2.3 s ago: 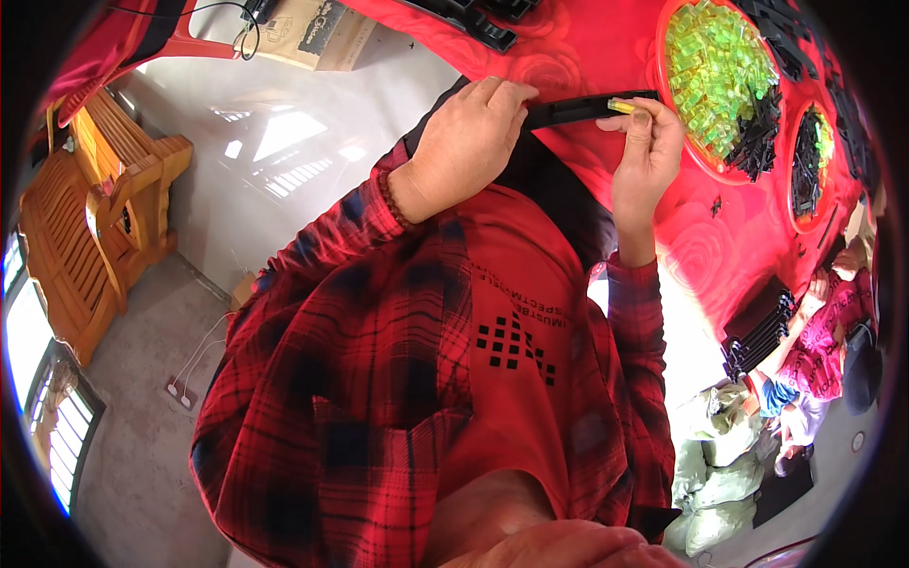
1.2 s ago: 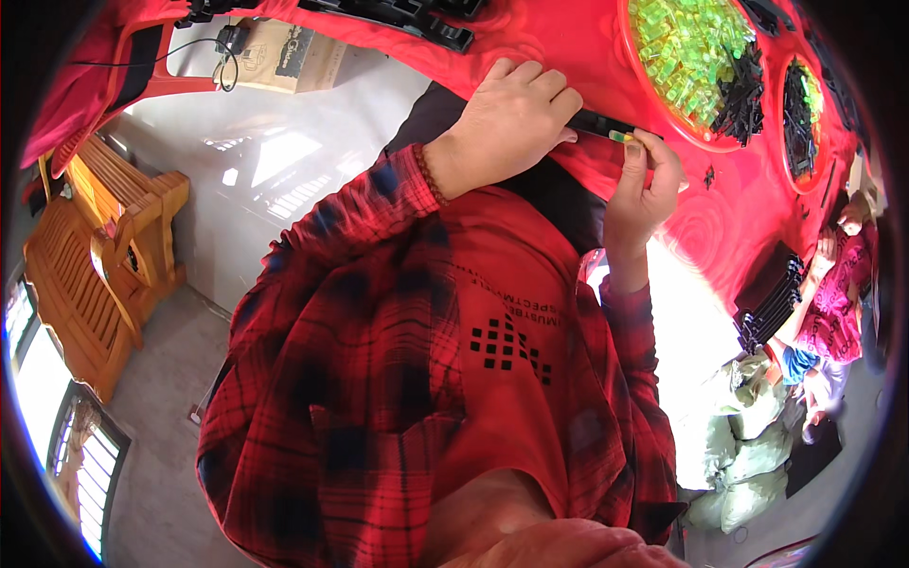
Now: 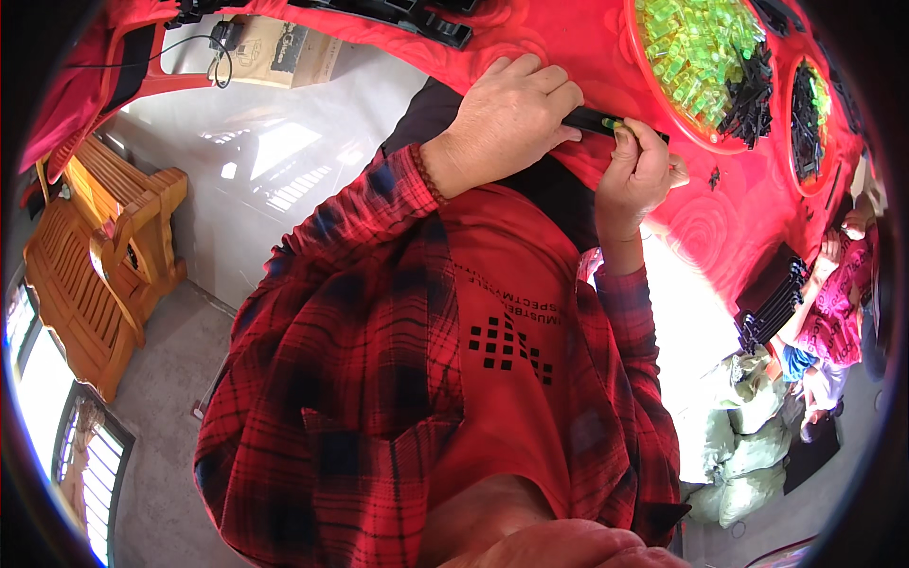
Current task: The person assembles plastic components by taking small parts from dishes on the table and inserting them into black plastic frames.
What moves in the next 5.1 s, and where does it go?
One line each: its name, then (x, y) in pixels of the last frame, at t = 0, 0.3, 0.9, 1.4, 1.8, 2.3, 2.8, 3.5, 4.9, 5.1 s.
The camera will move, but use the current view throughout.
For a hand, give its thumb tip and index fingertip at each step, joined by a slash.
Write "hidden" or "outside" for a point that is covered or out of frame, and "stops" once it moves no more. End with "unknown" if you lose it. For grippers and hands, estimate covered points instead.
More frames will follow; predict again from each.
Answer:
black plastic frame: (575, 116) (575, 116) (575, 115) (559, 132) (560, 158) (554, 202) (559, 198) (563, 160) (574, 147) (573, 146)
small yellow-green vial: (614, 125) (611, 124) (668, 122) hidden hidden hidden hidden hidden hidden hidden
left hand: (571, 135)/(575, 103) (572, 134)/(576, 102) (566, 135)/(566, 104) (554, 154)/(540, 116) (556, 189)/(549, 141) (519, 178)/(551, 207) (511, 178)/(544, 193) (533, 176)/(539, 176) (531, 154)/(534, 142) (532, 149)/(534, 140)
right hand: (621, 126)/(628, 119) (614, 126)/(621, 123) (681, 126)/(688, 114) (714, 101)/(727, 91) (683, 144)/(664, 130) (680, 159)/(656, 172) (689, 178)/(662, 169) (547, 192)/(585, 155) (542, 161)/(587, 149) (541, 159)/(586, 148)

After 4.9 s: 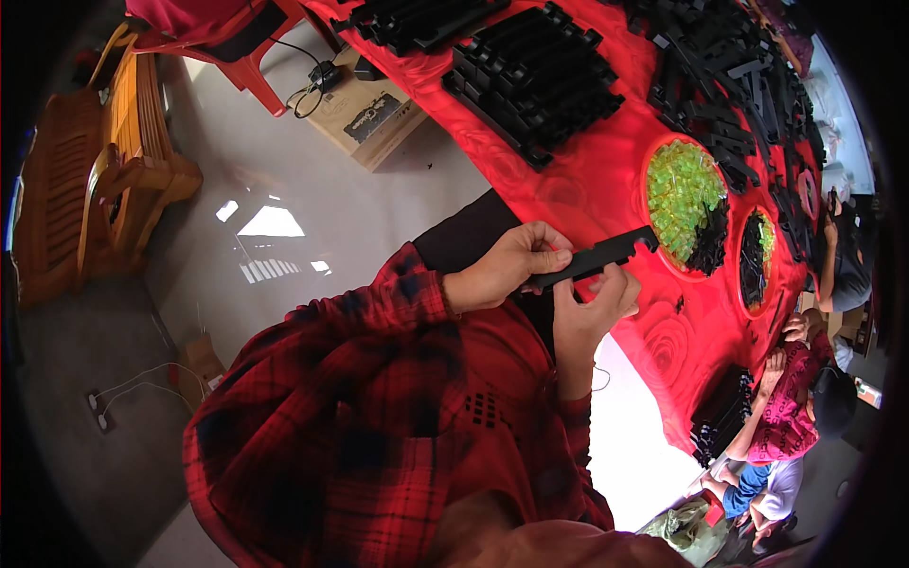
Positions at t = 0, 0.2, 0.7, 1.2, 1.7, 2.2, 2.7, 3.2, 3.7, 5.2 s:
black plastic frame: (594, 258) (593, 259) (593, 234) (590, 111) (571, 89) (561, 101) (578, 104) hidden hidden hidden
left hand: (567, 255)/(567, 251) (567, 252)/(566, 250) (568, 234)/(565, 240) (529, 156)/(534, 157) (533, 195)/(538, 187) (540, 208)/(544, 200) (567, 208)/(571, 200) (670, 93)/(659, 68) (664, 59)/(662, 38) (621, 203)/(641, 192)
right hand: (566, 269)/(604, 259) (565, 268)/(603, 258) (566, 252)/(603, 234) (594, 123)/(618, 104) (580, 94)/(591, 86) (574, 82)/(585, 81) (607, 100)/(610, 87) (654, 219)/(653, 203) (645, 253)/(645, 238) (708, 271)/(698, 251)

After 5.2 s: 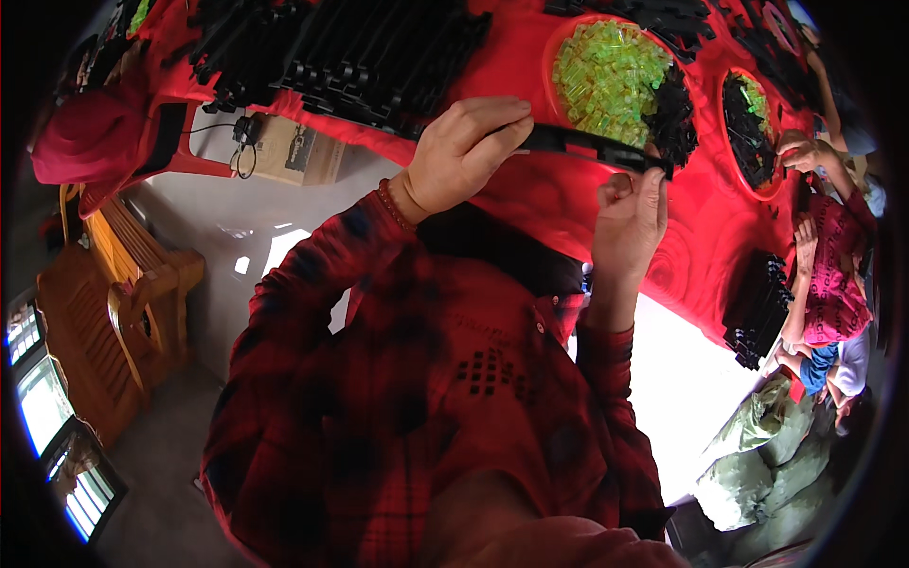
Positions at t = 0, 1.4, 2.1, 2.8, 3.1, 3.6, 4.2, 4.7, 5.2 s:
black plastic frame: (565, 141) (515, 177) (517, 186) (509, 203) (510, 208) (509, 209) (510, 212) (516, 215) (518, 214)
small yellow-green vial: hidden hidden (530, 164) (528, 179) (512, 201) (508, 205) hidden hidden hidden
left hand: (518, 142)/(527, 124) (494, 158)/(532, 174) (502, 169)/(531, 176) (489, 187)/(520, 200) (492, 193)/(517, 202) (492, 196)/(516, 203) (496, 199)/(515, 210) (500, 206)/(517, 216) (502, 207)/(519, 214)
right hand: (662, 177)/(648, 151) (605, 88)/(612, 77) (544, 162)/(547, 154) (540, 171)/(544, 163) (521, 189)/(524, 183) (517, 192)/(521, 189) (514, 203)/(515, 194) (522, 205)/(525, 198) (532, 205)/(531, 190)

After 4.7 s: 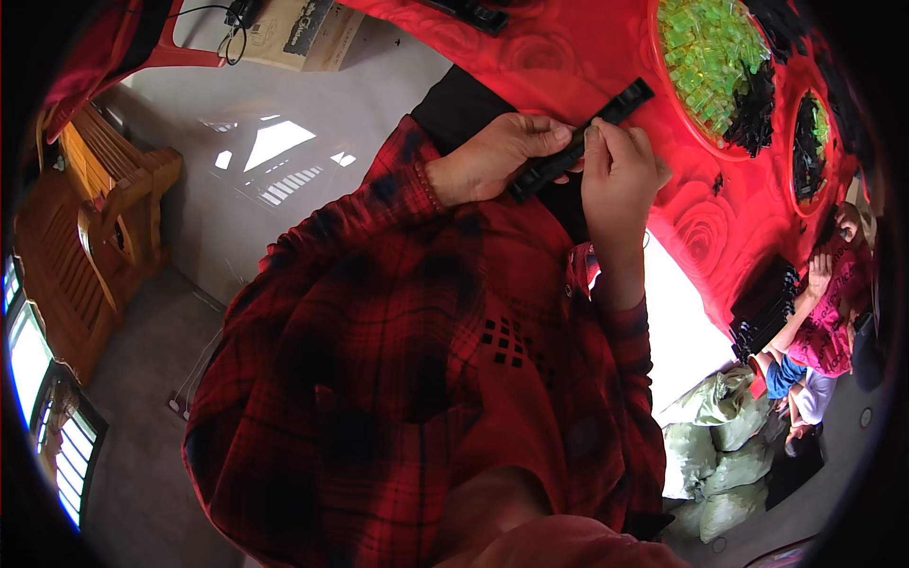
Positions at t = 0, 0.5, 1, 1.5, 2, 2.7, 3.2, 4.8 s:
black plastic frame: (579, 142) (582, 141) (583, 139) (582, 139) (579, 141) (564, 158) (567, 171) (565, 135)
left hand: (564, 128)/(578, 143) (565, 130)/(580, 142) (561, 126)/(575, 137) (563, 133)/(575, 141) (564, 130)/(582, 137) (546, 136)/(586, 147) (553, 152)/(587, 161) (546, 113)/(581, 118)
right hand: (591, 134)/(594, 127) (604, 138)/(606, 121) (580, 168)/(580, 133) (580, 167)/(580, 139) (584, 172)/(586, 155) (558, 162)/(563, 151) (561, 175)/(563, 168) (530, 197)/(530, 188)

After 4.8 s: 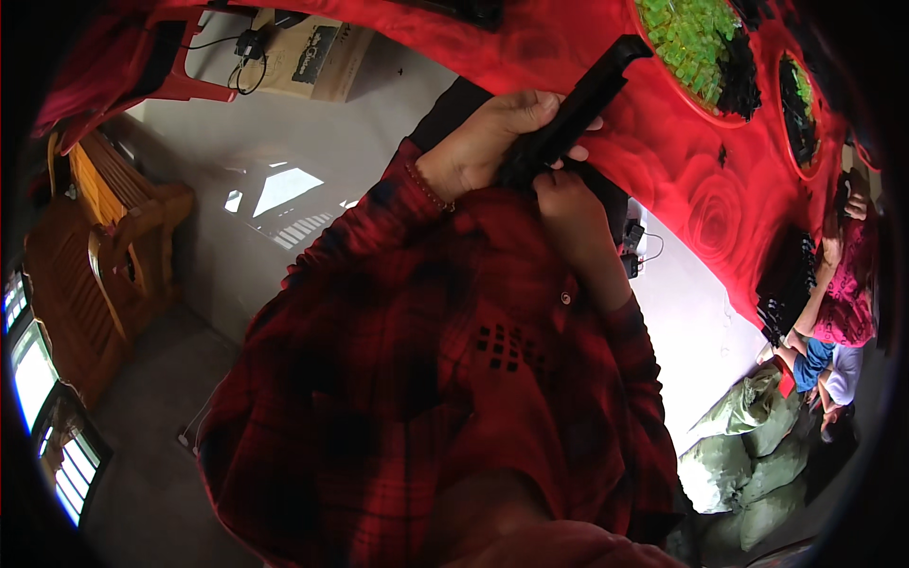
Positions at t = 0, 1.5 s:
black plastic frame: (571, 118) (581, 78)
left hand: (550, 96)/(584, 102) (550, 58)/(581, 74)
right hand: (543, 197)/(542, 187) (664, 8)/(679, 4)

